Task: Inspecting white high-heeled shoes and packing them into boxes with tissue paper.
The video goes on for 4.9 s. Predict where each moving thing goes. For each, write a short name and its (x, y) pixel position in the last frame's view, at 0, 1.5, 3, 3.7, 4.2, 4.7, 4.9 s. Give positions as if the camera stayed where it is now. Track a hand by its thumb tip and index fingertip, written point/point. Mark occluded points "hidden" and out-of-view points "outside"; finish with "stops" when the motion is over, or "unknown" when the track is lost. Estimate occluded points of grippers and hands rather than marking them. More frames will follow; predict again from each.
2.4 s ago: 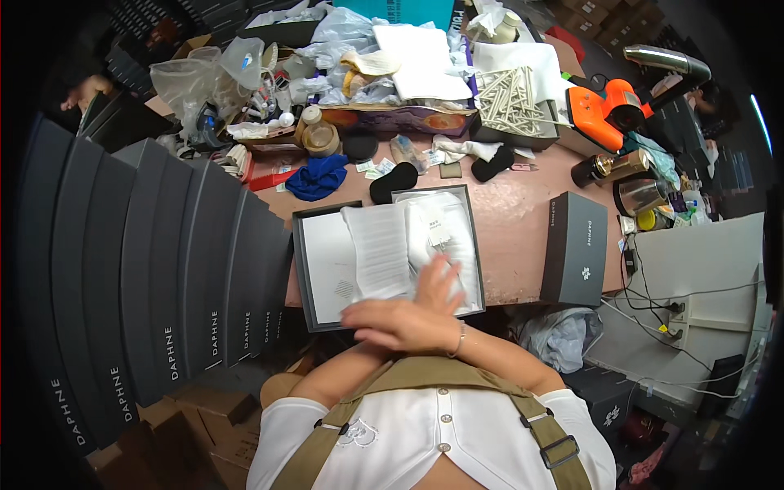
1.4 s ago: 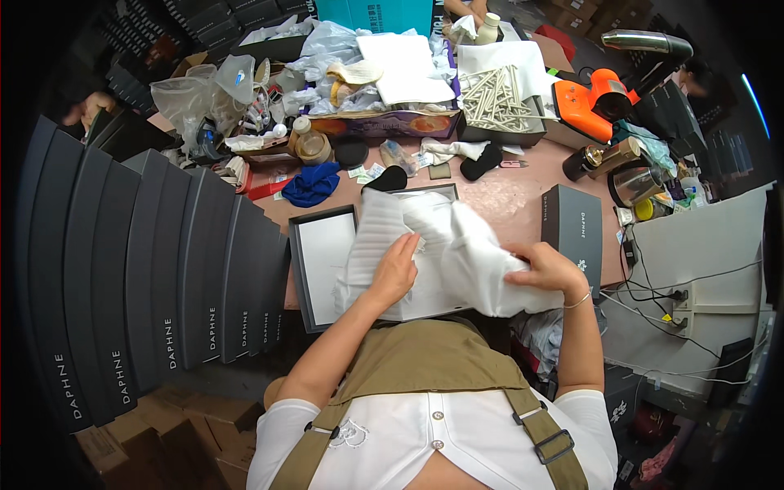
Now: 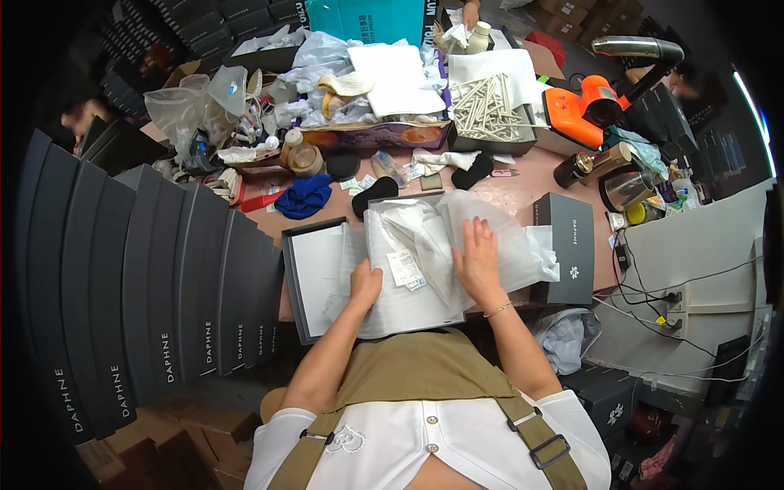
white high-heeled shoe: (416, 243) (374, 248) (381, 270) (381, 299) (373, 304) (374, 305) (381, 307)
white tissue wrapper: (416, 239) (370, 249) (307, 284) stops
white ribbed foam sheet: (398, 288) (417, 255) stops
left hand: (376, 268)/(374, 260) (356, 269)/(378, 262) (377, 264)/(369, 248) (338, 282)/(369, 272) (336, 288)/(363, 281) (341, 287)/(368, 281) (346, 284)/(374, 279)
right hand: (434, 246)/(446, 219) (417, 316)/(404, 296) (399, 295)/(408, 296) (367, 278)/(375, 269) (410, 270)/(418, 267) (386, 283)/(376, 267) (371, 291)/(375, 285)

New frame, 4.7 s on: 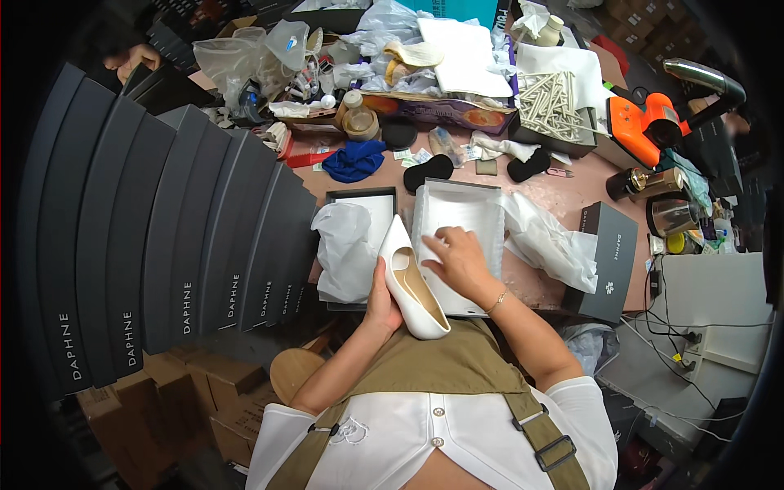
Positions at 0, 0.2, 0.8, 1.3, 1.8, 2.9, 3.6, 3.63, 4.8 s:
white high-heeled shoe: (410, 282) (417, 286) (419, 290) (418, 305) (421, 289) (420, 287) (423, 284) (419, 282) (408, 280)
left hand: (380, 258)/(408, 256) (386, 257)/(414, 255) (389, 260)/(417, 258) (394, 234)/(396, 231) (406, 226)/(410, 222) (391, 220)/(414, 220) (391, 266)/(423, 261) (387, 266)/(419, 260) (404, 279)/(400, 264)
right hand: (427, 262)/(420, 244) (409, 267)/(414, 262) (405, 278)/(406, 271) (385, 275)/(393, 277) (419, 289)/(415, 279) (430, 313)/(415, 296) (418, 296)/(412, 279) (421, 297)/(412, 280) (453, 229)/(449, 218)

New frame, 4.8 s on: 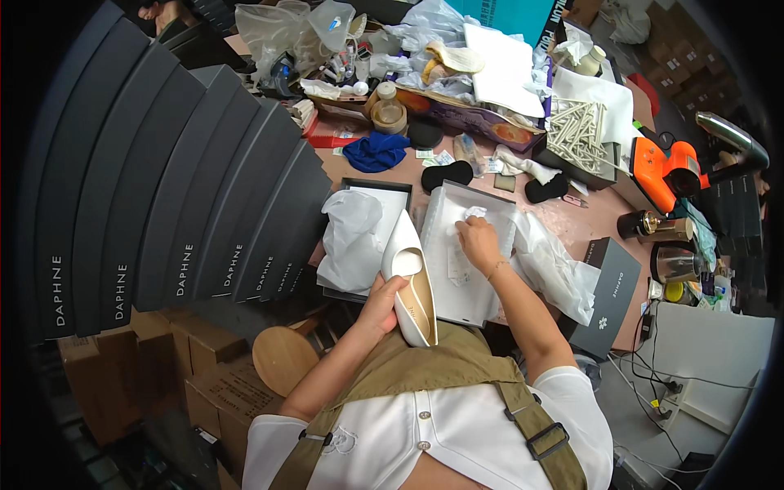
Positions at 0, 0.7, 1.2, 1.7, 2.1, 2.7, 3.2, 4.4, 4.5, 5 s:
white high-heeled shoe: (409, 279) (411, 280) (410, 280) (429, 286) (433, 275) (447, 258) (463, 267) (462, 265) (451, 254) (430, 247)
crumpled tissue wad: (475, 214) (475, 214) (434, 268) (430, 261) hidden hidden hidden hidden hidden hidden
left hand: (406, 278)/(404, 262) (406, 278)/(401, 264) (395, 260)/(393, 253) (419, 263)/(419, 248) (428, 260)/(424, 235) (400, 260)/(403, 242) (423, 291)/(437, 290) (440, 297)/(439, 248) (434, 274)/(429, 237) (410, 246)/(440, 233)
right hand: (463, 237)/(460, 225) (444, 248)/(452, 206) (435, 277)/(436, 261) (430, 278)/(433, 244) (440, 249)/(456, 200) (471, 239)/(490, 208) (481, 244)/(494, 225) (468, 250)/(487, 219) (467, 254)/(485, 217) (437, 302)/(440, 286)

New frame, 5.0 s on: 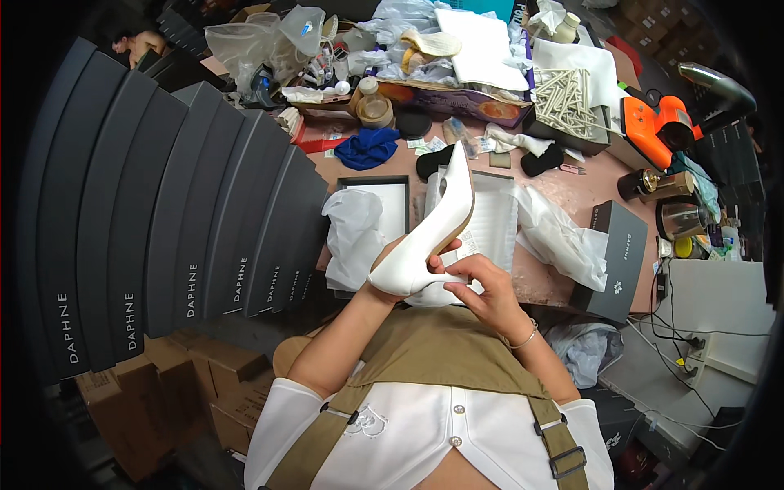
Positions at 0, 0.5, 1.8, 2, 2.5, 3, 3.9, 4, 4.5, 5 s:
white high-heeled shoe: (435, 233) (432, 239) (479, 239) (468, 230) (475, 237) (481, 246) stops
white high-heeled shoe: (560, 238) (560, 238) (560, 238) (562, 237) (494, 210) (420, 259) (416, 237) (432, 243) (415, 247) (419, 266)
white tissue wrapper: (562, 239) (562, 239) (562, 239) (562, 238) (497, 211) (421, 256) (383, 214) stops
thin shoe support stick: hidden hidden hidden hidden hidden hidden (423, 255) (440, 253) (471, 170) hidden
crumpled tissue wad: hidden hidden hidden hidden hidden hidden (410, 209) (411, 212) (412, 222) (428, 266)
left hand: (415, 235)/(443, 218) (419, 231)/(452, 228) (462, 259)/(474, 234) (469, 274)/(474, 246) (409, 214)/(433, 205) (368, 241)/(382, 224) (403, 224)/(420, 212) (424, 241)/(429, 223) (383, 221)/(426, 225) (391, 243)/(418, 238)
right hand: (449, 287)/(450, 270) (458, 275)/(461, 262) (498, 273)/(513, 247) (556, 250)/(565, 225) (474, 251)/(460, 223) (483, 245)/(471, 234) (462, 285)/(456, 261) (446, 275)/(445, 274) (468, 191)/(481, 171) (441, 273)/(448, 270)

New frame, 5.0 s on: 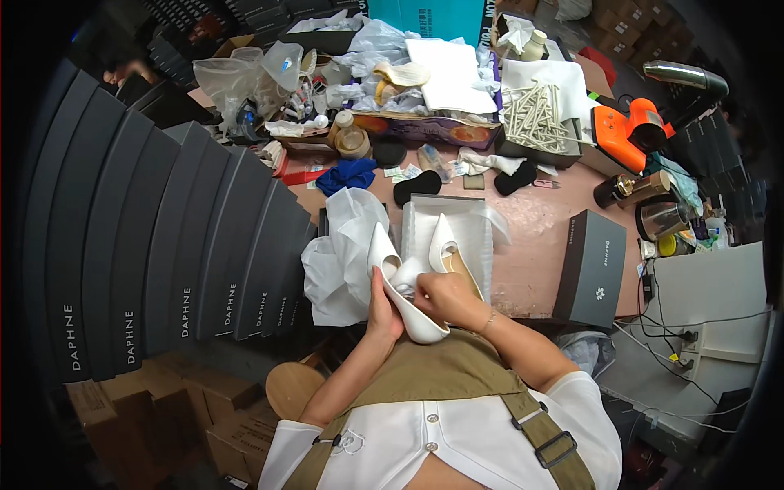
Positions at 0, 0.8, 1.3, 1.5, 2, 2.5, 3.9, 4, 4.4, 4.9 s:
white high-heeled shoe: (398, 288) (417, 305) (414, 305) (407, 296) (417, 300) (417, 312) (423, 318) (421, 309) (408, 290) (406, 285)
crumpled tissue wad: (405, 287) (458, 225) stops
white toe insert: (390, 266) (401, 278) (409, 286) (445, 232) (450, 220) (450, 220) (450, 220) (450, 220) (448, 222) (420, 263)
small white foam strip: (409, 271) (466, 238) stops
left hand: (371, 267)/(397, 262) (388, 276)/(417, 277) (383, 275)/(411, 276) (378, 275)/(410, 277) (385, 264)/(404, 271) (401, 245)/(411, 247) (394, 239)/(409, 242) (395, 242)/(412, 244) (377, 265)/(413, 271) (372, 260)/(406, 254)
right hand: (420, 294)/(426, 290) (411, 290)/(413, 283) (421, 302)/(422, 298) (442, 266)/(443, 250) (394, 263)/(395, 282) (419, 309)/(408, 317) (396, 298)/(399, 293) (416, 321)/(408, 310) (448, 254)/(441, 239) (434, 263)/(428, 247)

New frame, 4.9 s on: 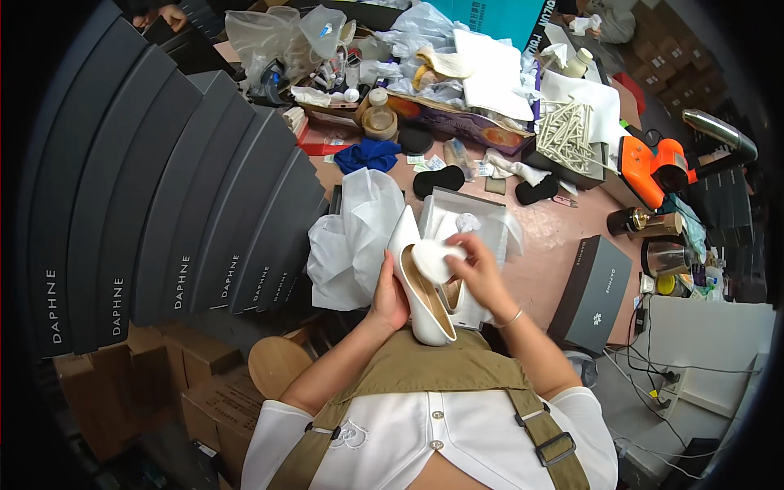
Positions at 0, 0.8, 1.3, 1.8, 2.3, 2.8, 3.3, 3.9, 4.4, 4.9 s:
white high-heeled shoe: (419, 282) (432, 286) (411, 286) (432, 305) (404, 290) (443, 288) (445, 262) (422, 267) (419, 272) (430, 266)
crumpled tissue wad: (467, 223) (467, 223) (467, 223) (467, 223) (453, 235) (448, 261) hidden hidden hidden hidden
white toe insert: (432, 260) (415, 262) (405, 263) hidden hidden hidden hidden hidden hidden hidden
small white foam strip: (483, 241) (483, 241) (460, 244) (418, 264) hidden hidden hidden hidden hidden hidden
left hand: (385, 249)/(419, 248) (410, 254)/(433, 257) (387, 256)/(419, 261) (421, 270)/(436, 270) (390, 266)/(392, 260) (437, 275)/(436, 250) (432, 273)/(443, 260) (417, 267)/(432, 282) (416, 275)/(436, 278) (427, 262)/(448, 266)
right hand: (448, 262)/(444, 245) (425, 274)/(423, 262) (465, 249)/(466, 239) (424, 265)/(420, 225) (453, 244)/(454, 222) (450, 269)/(460, 239) (449, 258)/(489, 205) (429, 321)/(435, 282) (426, 328)/(433, 292) (416, 334)/(428, 286)

